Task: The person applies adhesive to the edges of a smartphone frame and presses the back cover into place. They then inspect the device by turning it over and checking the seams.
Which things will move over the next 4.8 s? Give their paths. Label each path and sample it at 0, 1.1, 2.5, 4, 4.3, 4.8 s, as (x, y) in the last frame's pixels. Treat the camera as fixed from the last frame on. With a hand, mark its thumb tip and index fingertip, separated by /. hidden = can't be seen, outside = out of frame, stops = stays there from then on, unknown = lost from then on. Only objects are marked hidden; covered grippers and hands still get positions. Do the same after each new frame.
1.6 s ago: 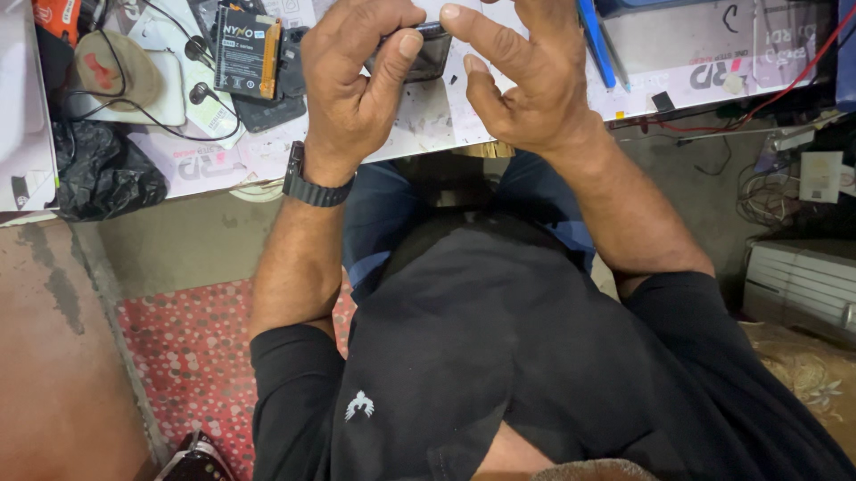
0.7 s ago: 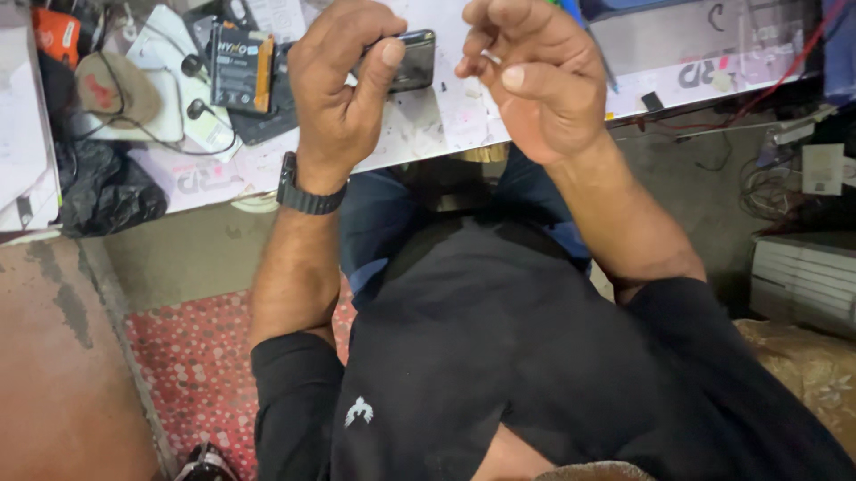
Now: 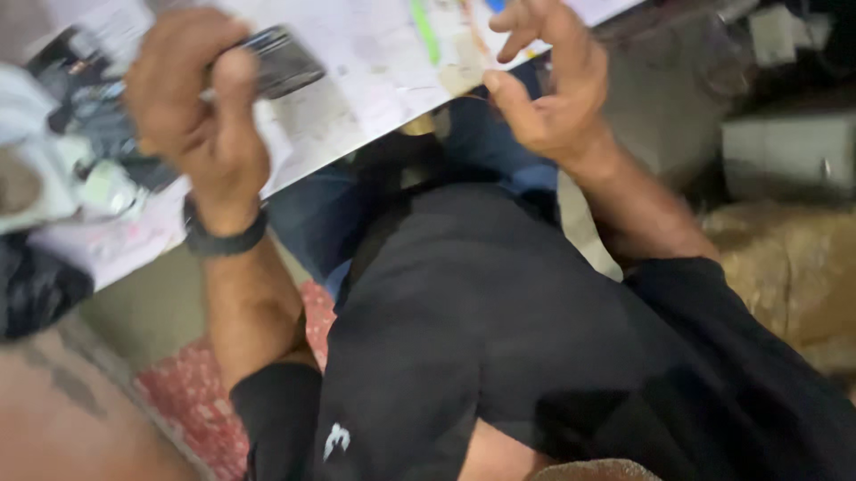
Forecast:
black smartphone: (274, 63) (290, 80) (275, 64) (282, 60) (283, 64) (286, 71)
left hand: (247, 50)/(239, 39) (250, 51)/(241, 76) (288, 41)/(264, 21) (279, 46)/(259, 30) (286, 55)/(265, 34) (293, 66)/(270, 47)
right hand: (497, 71)/outside (549, 74)/(550, 81) (394, 4)/(389, 16) (337, 42)/(332, 13) (325, 45)/(330, 36) (331, 56)/(333, 46)

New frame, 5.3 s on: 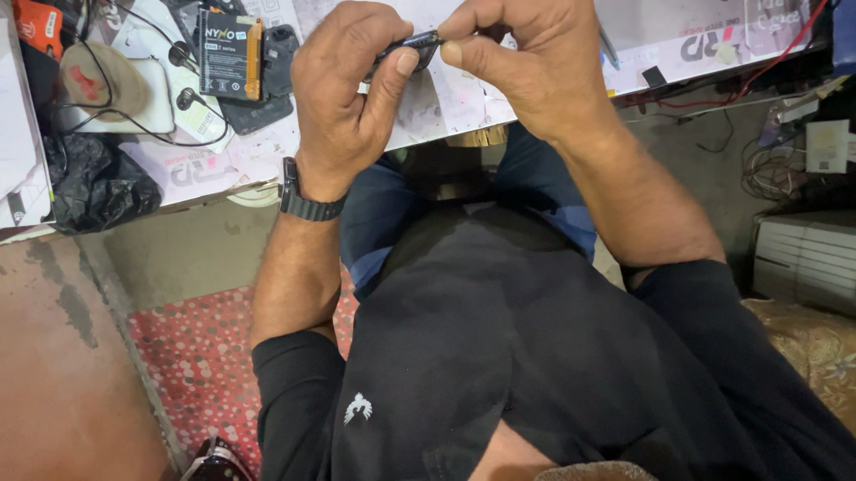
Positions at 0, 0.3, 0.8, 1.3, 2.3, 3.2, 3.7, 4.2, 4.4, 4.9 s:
black smartphone: (408, 51) (409, 53) (414, 58) (422, 64) (402, 62) (408, 68) (410, 66) (409, 59) (407, 60) (362, 67)
left hand: (419, 51)/(405, 32) (422, 52)/(406, 32) (428, 62)/(413, 38) (435, 71)/(419, 46) (403, 58)/(393, 35) (415, 73)/(402, 48) (418, 71)/(405, 48) (414, 63)/(401, 39) (404, 62)/(393, 36) (372, 82)/(331, 32)
right hand: (442, 49)/(450, 47) (444, 50)/(448, 40) (448, 54)/(452, 40) (453, 60)/(457, 44) (424, 54)/(434, 29) (429, 66)/(440, 43) (434, 61)/(447, 41) (428, 58)/(442, 32) (420, 63)/(431, 21) (399, 74)/(404, 57)

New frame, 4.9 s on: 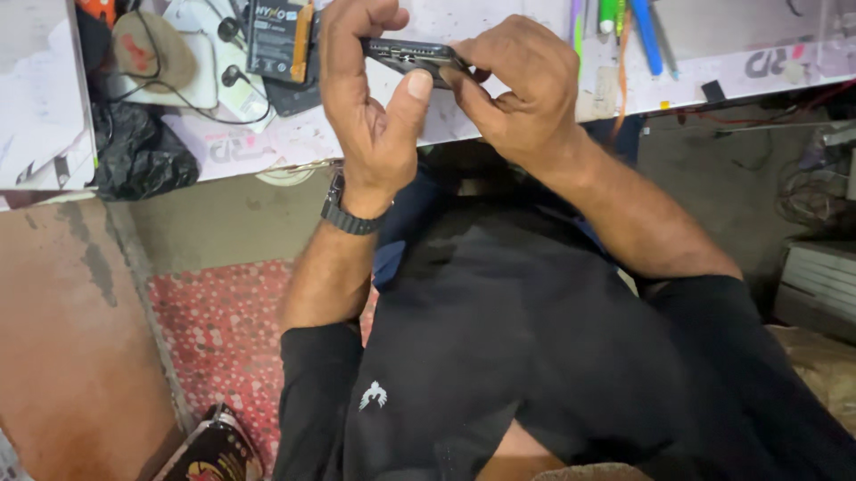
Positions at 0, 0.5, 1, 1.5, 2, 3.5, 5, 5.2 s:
black smartphone: (416, 60) (396, 73) (403, 71) (410, 77) (417, 60) (451, 85) (453, 71) (447, 68)
left hand: (426, 77)/(390, 22) (409, 75)/(385, 42) (399, 88)/(387, 44) (433, 97)/(399, 59) (427, 81)/(386, 11) (458, 92)/(448, 70) (461, 88)/(445, 55) (454, 75)/(440, 48)
right hand: (450, 70)/(460, 53) (434, 88)/(436, 67) (439, 84)/(442, 67) (443, 94)/(448, 73) (454, 64)/(464, 51) (496, 91)/(492, 70) (494, 73)/(494, 58) (489, 76)/(489, 58)

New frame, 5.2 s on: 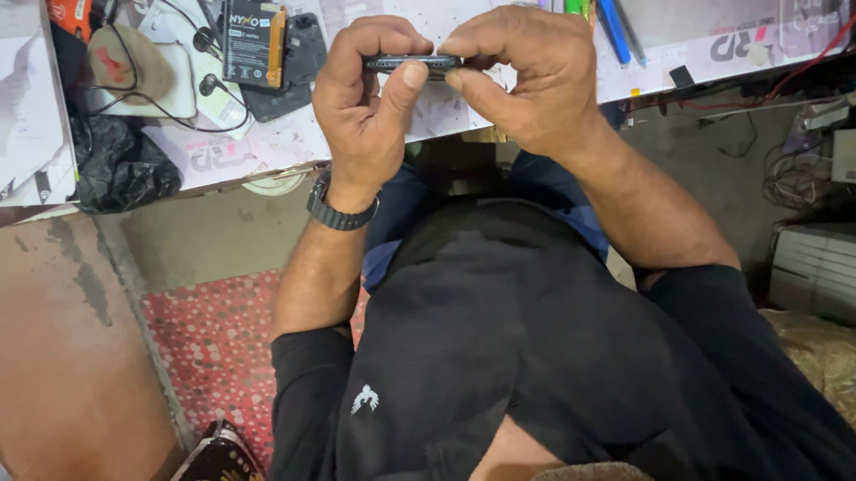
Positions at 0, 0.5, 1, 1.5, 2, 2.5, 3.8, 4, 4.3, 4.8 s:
black smartphone: (415, 64) (413, 61) (413, 61) (409, 61) (414, 62) (420, 61) (427, 75) (424, 48) (422, 57) (434, 76)
left hand: (422, 70)/(407, 44) (419, 64)/(404, 43) (420, 65)/(406, 44) (404, 62)/(390, 43) (341, 46)/(355, 12) (393, 35)/(390, 15) (352, 7)/(405, 24) (383, 32)/outside (414, 59)/(404, 27) (434, 89)/(423, 64)
right hand: (458, 70)/(456, 52) (457, 66)/(463, 41) (459, 63)/(463, 45) (437, 92)/(444, 27) (431, 119)/(411, 31) (424, 111)/(417, 35) (435, 118)/(427, 49) (438, 96)/(422, 50) (437, 83)/(433, 49) (459, 84)/(471, 52)

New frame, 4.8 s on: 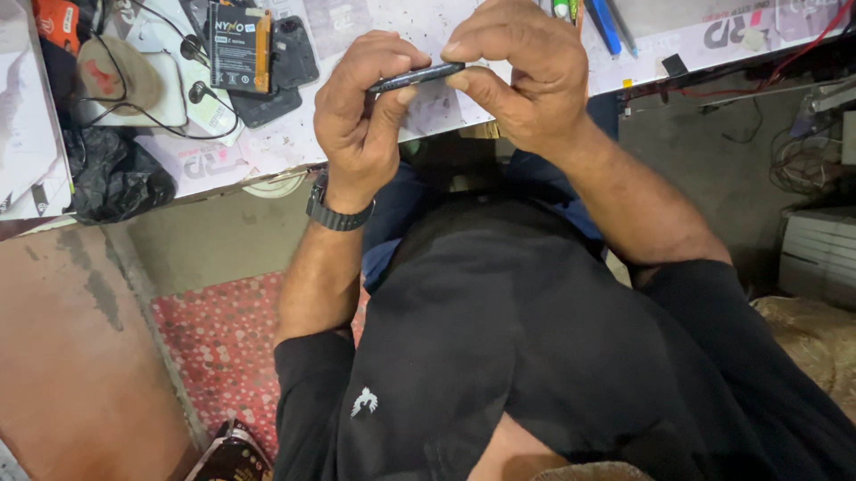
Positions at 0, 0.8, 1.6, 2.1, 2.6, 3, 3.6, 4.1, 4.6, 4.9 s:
left hand: (418, 89)/(405, 64) (419, 88)/(400, 51) (427, 71)/(412, 52) (433, 79)/(414, 58) (432, 79)/(414, 61) (433, 80)/(413, 62) (428, 74)/(410, 57) stops
right hand: (444, 83)/(453, 51) (454, 68)/(461, 46) (451, 58)/(455, 38) (451, 70)/(451, 56) (454, 65)/(455, 64) (460, 61)/(455, 60) (460, 39)/(451, 55) (457, 7)/(443, 41) (457, 45)/(444, 61) (454, 45)/(449, 65)

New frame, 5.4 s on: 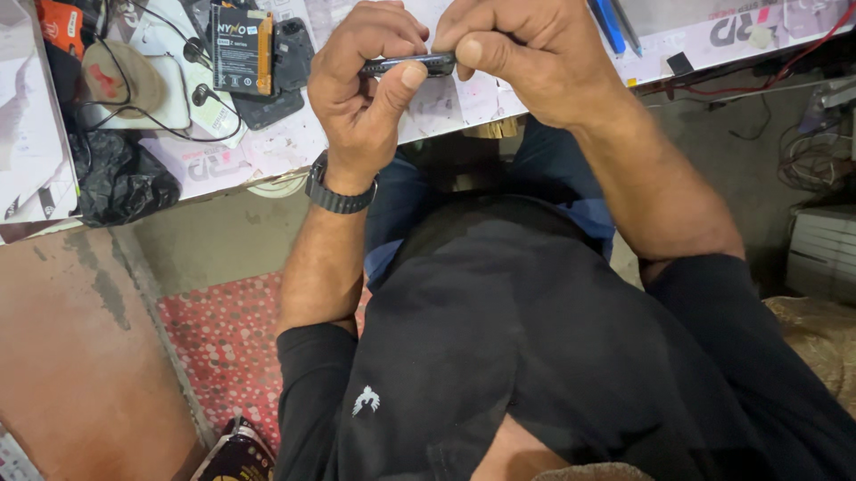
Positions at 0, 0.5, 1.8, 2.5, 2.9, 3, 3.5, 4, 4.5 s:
left hand: (427, 70)/(410, 54) (426, 64)/(408, 48) (428, 64)/(409, 49) (429, 62)/(410, 49) (427, 61)/(409, 45) (428, 63)/(411, 50) (433, 73)/(413, 57) (374, 66)/(372, 48) (390, 98)/(387, 59)
right hand: (466, 49)/(453, 61) (437, 41)/(458, 68) (485, 18)/(482, 44) outside/(462, 15) (432, 30)/(452, 54) (434, 11)/(450, 48) (460, 52)/(455, 61) (430, 98)/(439, 58) (452, 80)/(456, 66)

